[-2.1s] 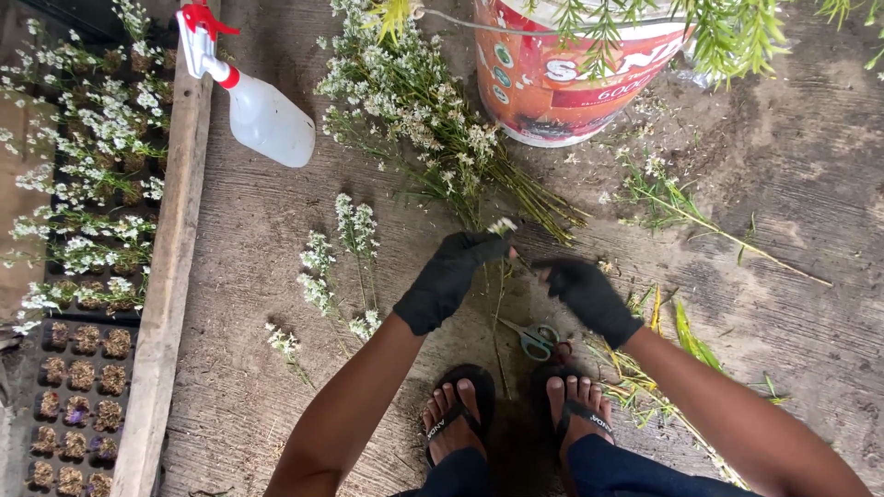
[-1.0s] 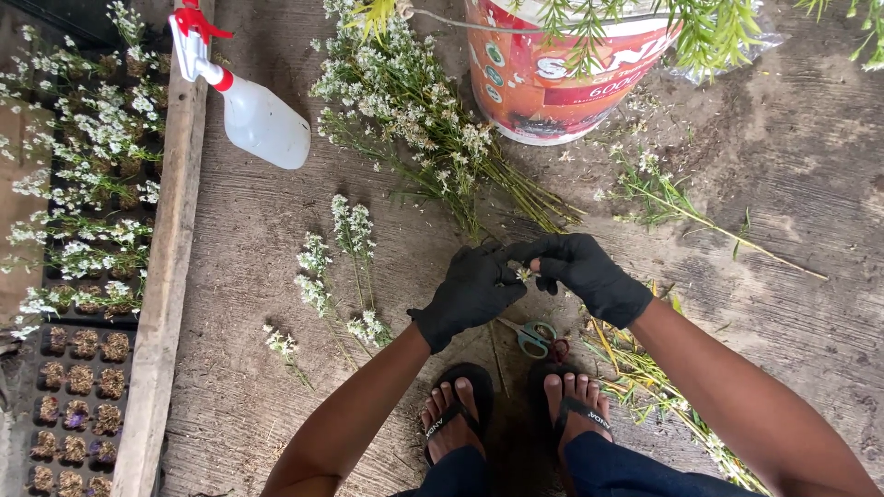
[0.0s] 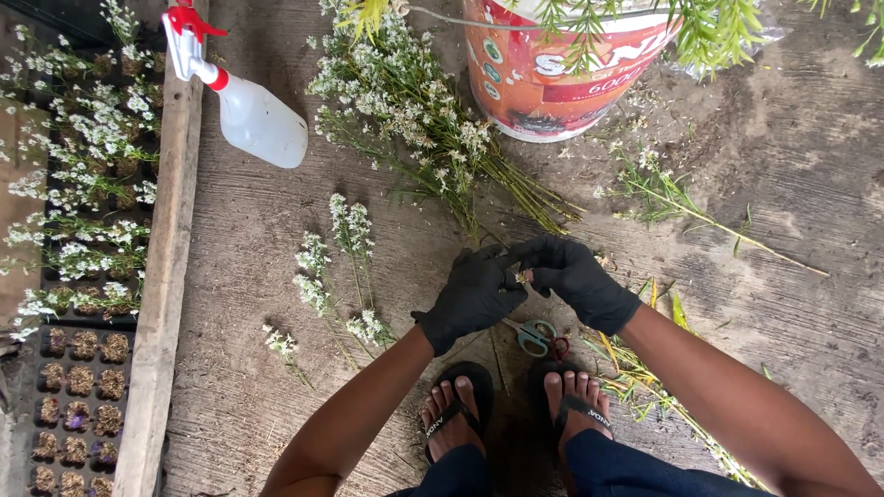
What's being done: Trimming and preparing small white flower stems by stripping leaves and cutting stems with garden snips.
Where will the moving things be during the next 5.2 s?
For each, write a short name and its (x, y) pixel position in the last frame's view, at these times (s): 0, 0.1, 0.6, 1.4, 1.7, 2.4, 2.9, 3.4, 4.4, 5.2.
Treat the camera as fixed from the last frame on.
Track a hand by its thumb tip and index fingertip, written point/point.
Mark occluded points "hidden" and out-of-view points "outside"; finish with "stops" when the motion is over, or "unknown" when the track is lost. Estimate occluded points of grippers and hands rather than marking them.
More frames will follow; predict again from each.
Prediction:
tiny white flower sprig: (524, 276) (524, 277) (527, 278) (483, 243) (494, 238) (498, 232) (467, 240) (424, 257) (398, 257) (398, 257)
left hand: (536, 288)/(529, 265) (535, 289)/(530, 271) (530, 289)/(528, 262) (496, 252)/(496, 248) (498, 271)/(492, 239) (489, 271)/(490, 246) (418, 233)/(418, 220) (331, 214)/(323, 205) (360, 203)/(352, 196) (386, 219)/(389, 210)
right hand: (522, 274)/(520, 254) (520, 270)/(516, 252) (560, 264)/(550, 249) (493, 301)/(491, 307) (496, 294)/(493, 301) (493, 292)/(490, 299) (477, 292)/(474, 300) (448, 300)/(448, 308) (488, 312)/(496, 305) (475, 223)/(477, 217)

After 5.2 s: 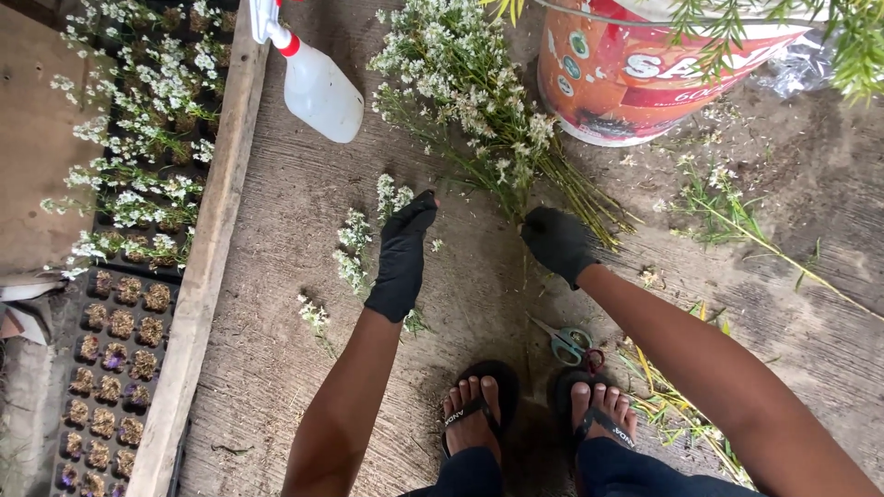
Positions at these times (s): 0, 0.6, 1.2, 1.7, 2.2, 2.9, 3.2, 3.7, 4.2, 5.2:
branched white flower stem: (518, 203) (527, 212) (526, 219) (527, 221) (525, 230) (525, 230) (526, 234) (520, 236) (524, 234) (531, 218)
left hand: (437, 209)/(440, 200) (499, 232)/(502, 222) (520, 264)/(513, 253) (532, 262)/(525, 249) (526, 270)/(516, 249) (536, 262)/(523, 248) (535, 261)/(524, 254) (541, 272)/(535, 262) (550, 263)/(535, 250) (534, 251)/(525, 232)
right hand: (523, 224)/(524, 217) (541, 249)/(538, 240) (540, 251)/(522, 228) (529, 259)/(524, 237) (542, 266)/(531, 247) (536, 269)/(526, 254) (536, 271)/(526, 256) (539, 267)/(529, 258) (534, 270)/(527, 267) (570, 250)/(554, 240)

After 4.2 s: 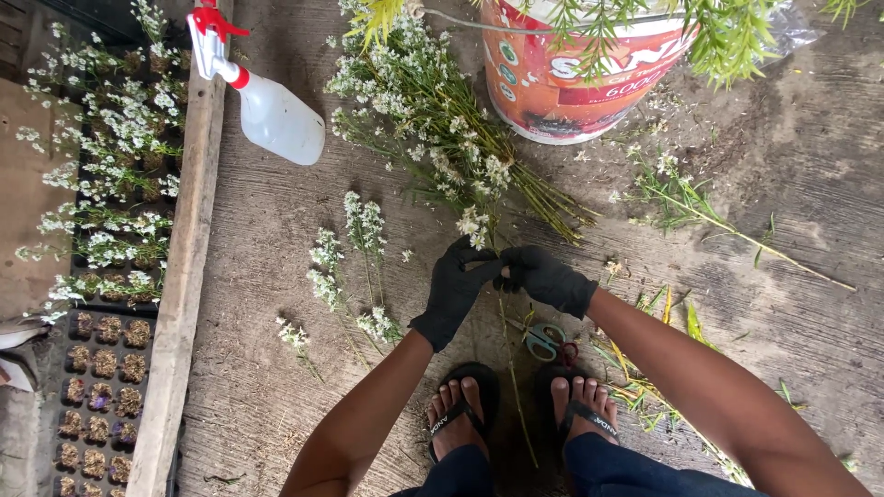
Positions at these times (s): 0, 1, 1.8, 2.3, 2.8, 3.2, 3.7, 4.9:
teal and red handled snips: (543, 340) (543, 340) (542, 306) (541, 284) (523, 284) (525, 283) (543, 271) (551, 290)
branched white flower stem: (482, 236) (487, 220) (482, 213) (481, 213) (483, 216) (482, 213) (472, 195) (495, 181)
left hand: (505, 262)/(493, 251) (493, 252)/(485, 233) (477, 240)/(470, 226) (478, 240)/(467, 225) (480, 243)/(475, 231) (482, 244)/(475, 233) (465, 218)/(462, 212) (505, 210)/(500, 206)
right hand: (500, 270)/(494, 268) (527, 247)/(512, 239) (545, 334)/(543, 320) (547, 300)/(539, 269) (533, 294)/(523, 276) (538, 291)/(527, 274) (551, 285)/(551, 264) (522, 243)/(514, 244)

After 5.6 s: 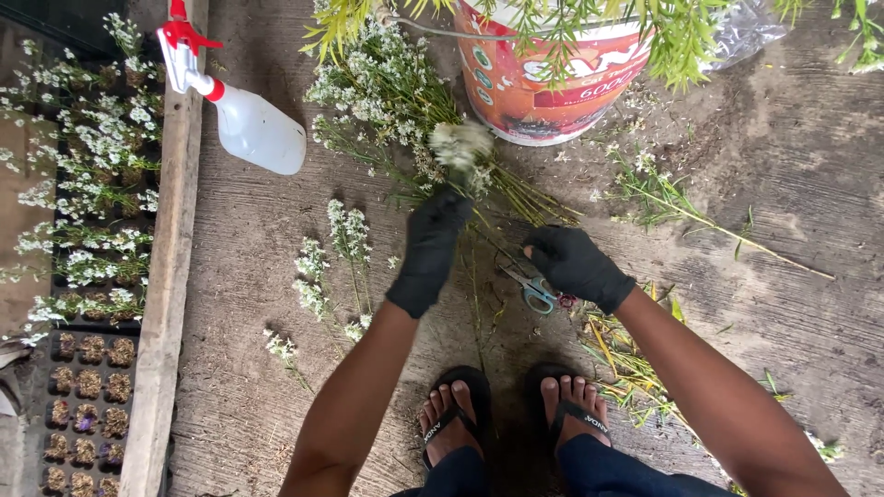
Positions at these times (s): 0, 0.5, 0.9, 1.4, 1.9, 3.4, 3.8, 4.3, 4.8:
branched white flower stem: (464, 173) (469, 162) (480, 167) (468, 162) (486, 169) (489, 173) (464, 164) (480, 177) (494, 184)
left hand: (474, 198)/(467, 196) (480, 197)/(477, 189) (497, 197)/(500, 191) (477, 199)/(484, 197) (491, 211)/(494, 205) (500, 199)/(496, 196) (481, 194)/(491, 195) (493, 212)/(499, 204) (497, 224)/(498, 218)
right hand: (527, 252)/(523, 241) (546, 259)/(550, 255) (512, 228)/(500, 230) (553, 281)/(561, 272) (515, 230)/(509, 224) (500, 222)/(498, 207) (533, 267)/(526, 253) (529, 223)/(526, 219) (500, 227)/(502, 220)

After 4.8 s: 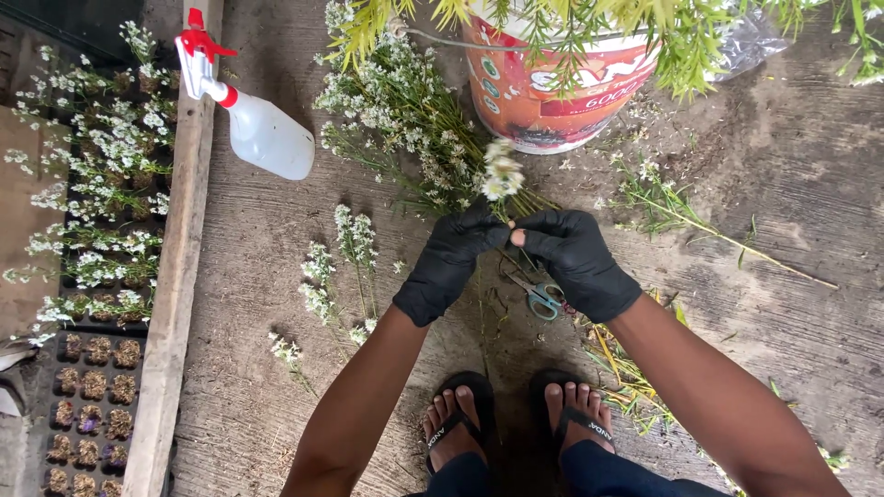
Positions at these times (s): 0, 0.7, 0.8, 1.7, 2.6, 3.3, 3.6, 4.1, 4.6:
branched white flower stem: (503, 191) (489, 180) (478, 174) (487, 193) (486, 188) (506, 194) (510, 196) (504, 193) (518, 187)
left hand: (505, 229)/(506, 224) (500, 221)/(499, 207) (489, 216)/(484, 200) (512, 224)/(506, 211) (534, 242)/(521, 216) (540, 249)/(531, 225) (553, 253)/(543, 231) (537, 249)/(527, 229) (532, 240)/(517, 205)
right hand: (508, 232)/(510, 225) (526, 233)/(526, 231) (529, 252)/(531, 246) (515, 261)/(512, 258) (525, 260)/(522, 255) (522, 218)/(526, 207) (527, 216)/(527, 213) (541, 240)/(545, 233) (558, 232)/(552, 222)

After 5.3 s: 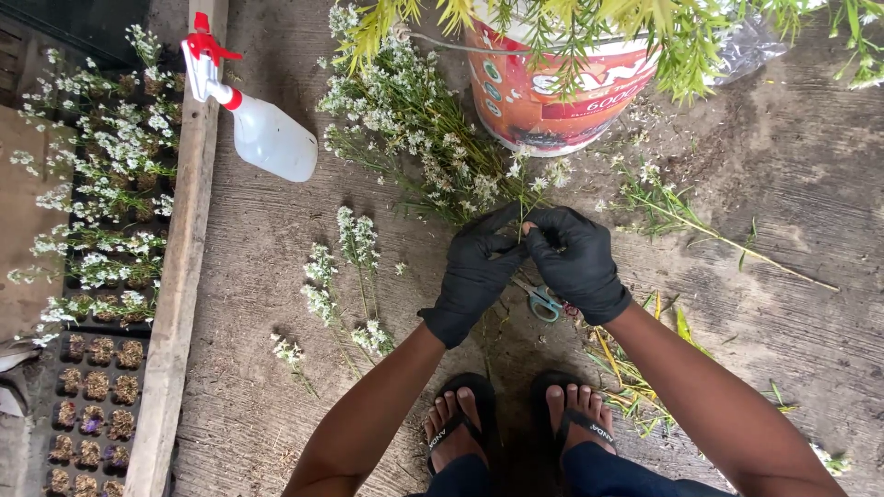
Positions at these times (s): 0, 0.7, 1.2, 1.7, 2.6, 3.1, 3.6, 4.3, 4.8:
left hand: (528, 242)/(525, 217) (552, 245)/(546, 243) (553, 236)/(551, 240) (546, 258)/(543, 249) (542, 256)/(546, 248) (535, 255)/(545, 247) (529, 261)/(541, 256) (536, 258)/(534, 251) (533, 245)/(520, 206)
right hand: (529, 223)/(529, 218) (545, 219)/(541, 209) (533, 211)/(540, 201) (535, 218)/(539, 207) (538, 218)/(544, 207) (529, 220)/(534, 213) (530, 233)/(527, 231) (561, 245)/(564, 240) (559, 246)/(555, 235)

